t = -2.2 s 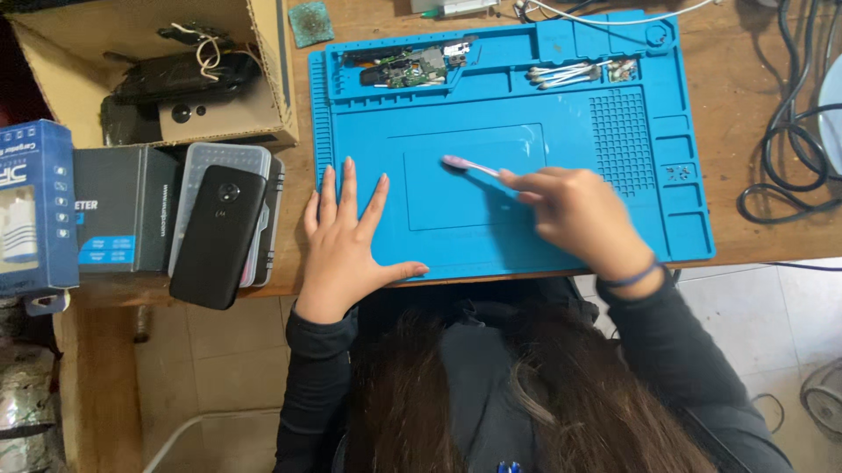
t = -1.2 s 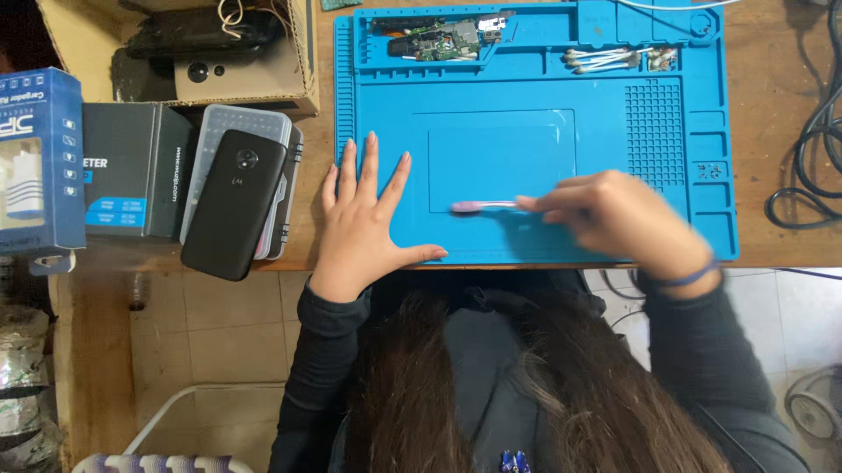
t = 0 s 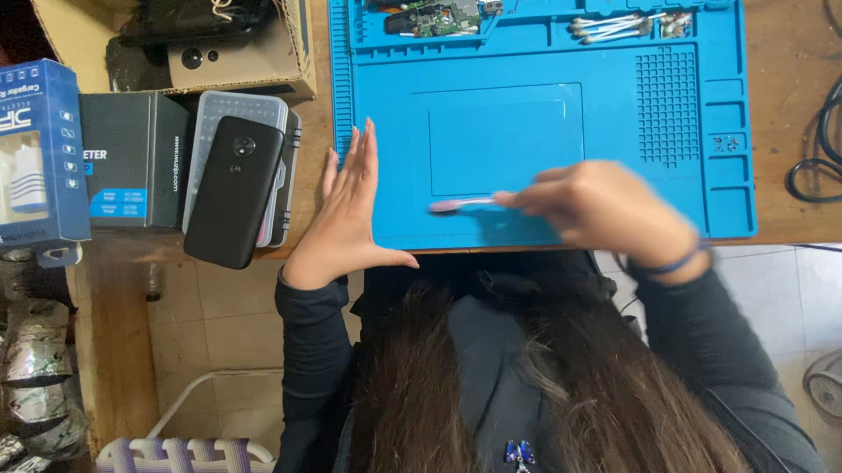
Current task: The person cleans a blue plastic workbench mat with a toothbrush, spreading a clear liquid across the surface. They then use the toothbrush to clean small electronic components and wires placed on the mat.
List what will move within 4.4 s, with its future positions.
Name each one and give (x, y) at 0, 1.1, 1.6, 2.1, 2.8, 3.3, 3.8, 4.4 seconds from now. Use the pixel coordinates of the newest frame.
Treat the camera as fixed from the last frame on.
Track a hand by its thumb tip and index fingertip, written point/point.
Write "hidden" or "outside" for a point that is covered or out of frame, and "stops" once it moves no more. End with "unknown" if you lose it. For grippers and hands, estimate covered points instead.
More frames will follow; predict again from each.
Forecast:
pink and white toothbrush: (513, 200) (488, 158) (460, 154) (603, 221) (672, 197) (709, 242) (576, 246) (669, 289)
left hand: (425, 266)/(372, 133) (431, 264)/(376, 134) (427, 277)/(369, 135) (411, 272)/(380, 137) (435, 243)/(404, 142) (435, 243)/(397, 136) (438, 248)/(398, 134) (441, 258)/(403, 141)
right hand: (553, 208)/(497, 202) (522, 160)/(478, 161) (474, 168)/(454, 166) (625, 233)/(594, 224) (677, 211)/(655, 188) (776, 268)/(705, 246) (599, 268)/(560, 249) (658, 336)/(666, 281)

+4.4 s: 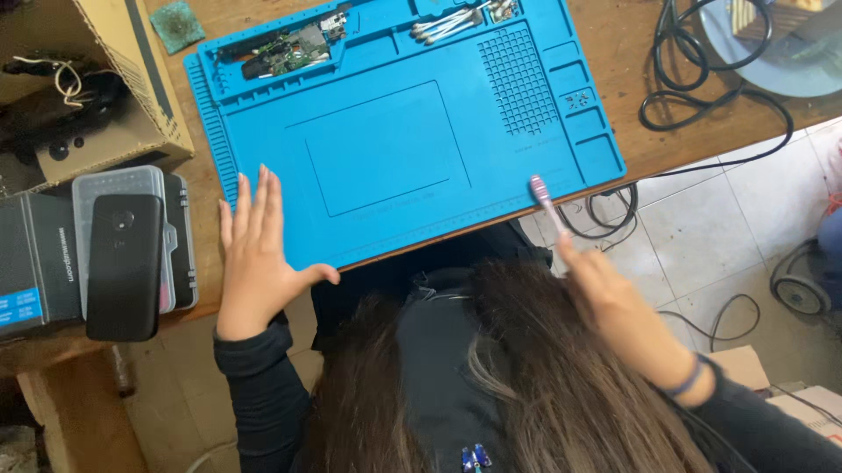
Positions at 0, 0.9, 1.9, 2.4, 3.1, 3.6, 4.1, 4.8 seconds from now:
pink and white toothbrush: (566, 242) (467, 241) (378, 281) (471, 227) (498, 166) (415, 303) (381, 114) (304, 159)
left hand: (345, 273)/(274, 174) (336, 324)/(266, 178) (282, 322)/(259, 175) (271, 322)/(254, 177) (285, 313)/(265, 175) (286, 282)/(256, 169) (243, 295)/(227, 174) (142, 307)/(183, 180)
right hand: (571, 287)/(560, 235) (493, 271)/(461, 243) (410, 291)/(375, 294) (513, 248)/(464, 231) (536, 200)/(489, 164) (442, 305)/(400, 309) (423, 136)/(364, 111) (366, 187)/(314, 173)

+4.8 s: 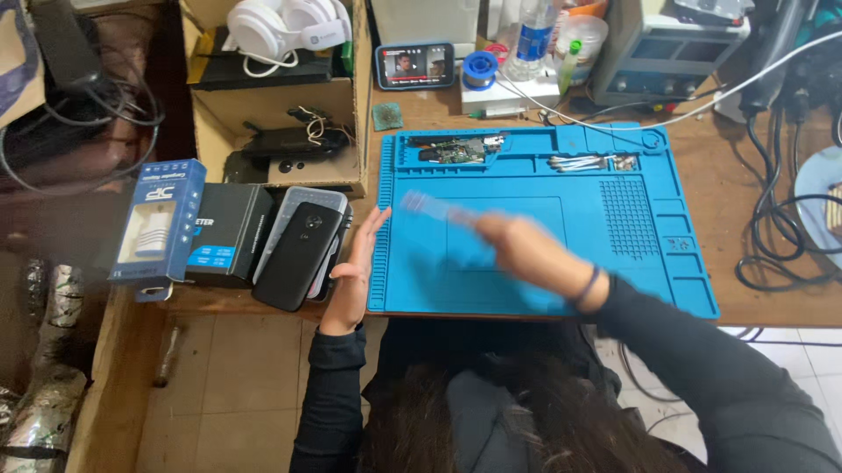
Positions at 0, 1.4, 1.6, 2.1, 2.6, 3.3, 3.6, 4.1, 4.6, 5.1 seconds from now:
pink and white toothbrush: (464, 218) (475, 182) (458, 188) (439, 195) (467, 185) (446, 191) (455, 172) (451, 194) (463, 159) (451, 187)
left hand: (334, 277)/(375, 207) (450, 300)/(428, 233) stops
right hand: (503, 251)/(467, 230) (499, 198)/(469, 185) (476, 202)/(449, 190) (452, 196)/(432, 188) (483, 197)/(463, 185) (461, 194)/(445, 194) (467, 174)/(452, 169) (458, 199)/(446, 196) (476, 163)/(459, 161) (466, 184)/(454, 192)

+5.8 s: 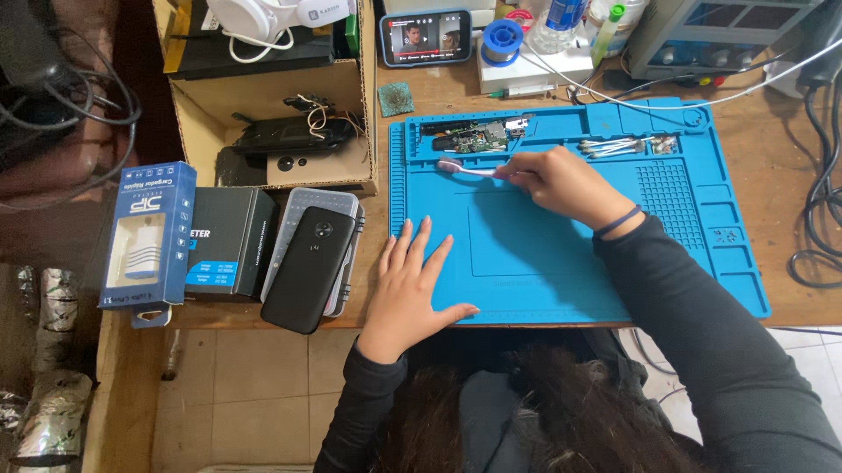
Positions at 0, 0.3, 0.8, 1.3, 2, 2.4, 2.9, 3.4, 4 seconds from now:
pink and white toothbrush: (496, 173) (493, 175) (496, 171) (479, 192) (523, 165) (555, 246) (660, 231) (753, 201) (681, 232)
left hand: (480, 312)/(451, 239) (480, 312)/(451, 240) (480, 312)/(451, 240) (481, 312)/(451, 240) (482, 314)/(454, 241) (476, 306)/(460, 236) (473, 298)/(458, 236) (476, 293)/(459, 236) (475, 291)/(458, 234)
right hand: (511, 176)/(502, 176) (511, 174)/(502, 183) (505, 172)/(505, 162) (494, 207)/(491, 208) (532, 175)/(536, 167) (574, 258)/(563, 245) (681, 239)/(668, 232) (776, 222)/(770, 201) (714, 248)/(699, 224)

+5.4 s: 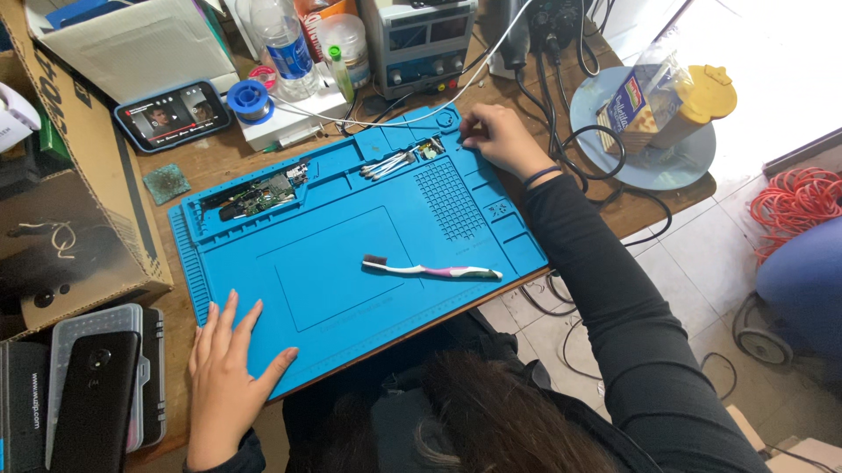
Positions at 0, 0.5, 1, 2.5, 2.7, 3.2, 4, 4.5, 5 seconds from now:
left hand: (293, 351)/(262, 302) (293, 349)/(261, 301) (293, 350)/(261, 301) (278, 351)/(245, 308) stops
right hand: (466, 145)/(465, 133) (463, 150)/(461, 151) (440, 132)/(436, 136) (468, 122)/(455, 110) (468, 120)/(456, 108) (469, 117)/(457, 116) (468, 119)/(456, 106) (469, 123)/(461, 118) (462, 124)/(463, 112)

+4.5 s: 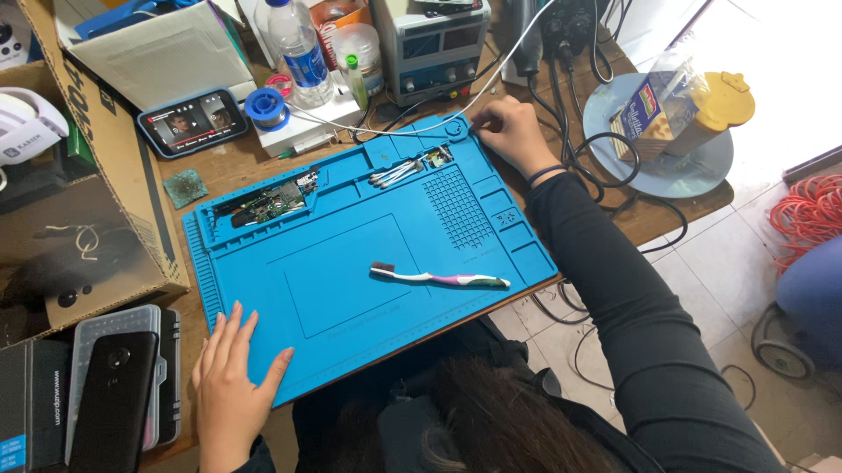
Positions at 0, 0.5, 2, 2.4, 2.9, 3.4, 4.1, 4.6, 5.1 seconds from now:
right hand: (481, 130)/(474, 126) (475, 132)/(476, 120) (494, 129)/(466, 112) (483, 134)/(476, 127) (480, 136)/(474, 130) (485, 123)/(499, 117) (484, 126)/(466, 123) (480, 120)/(472, 133) (455, 149)/(425, 150)

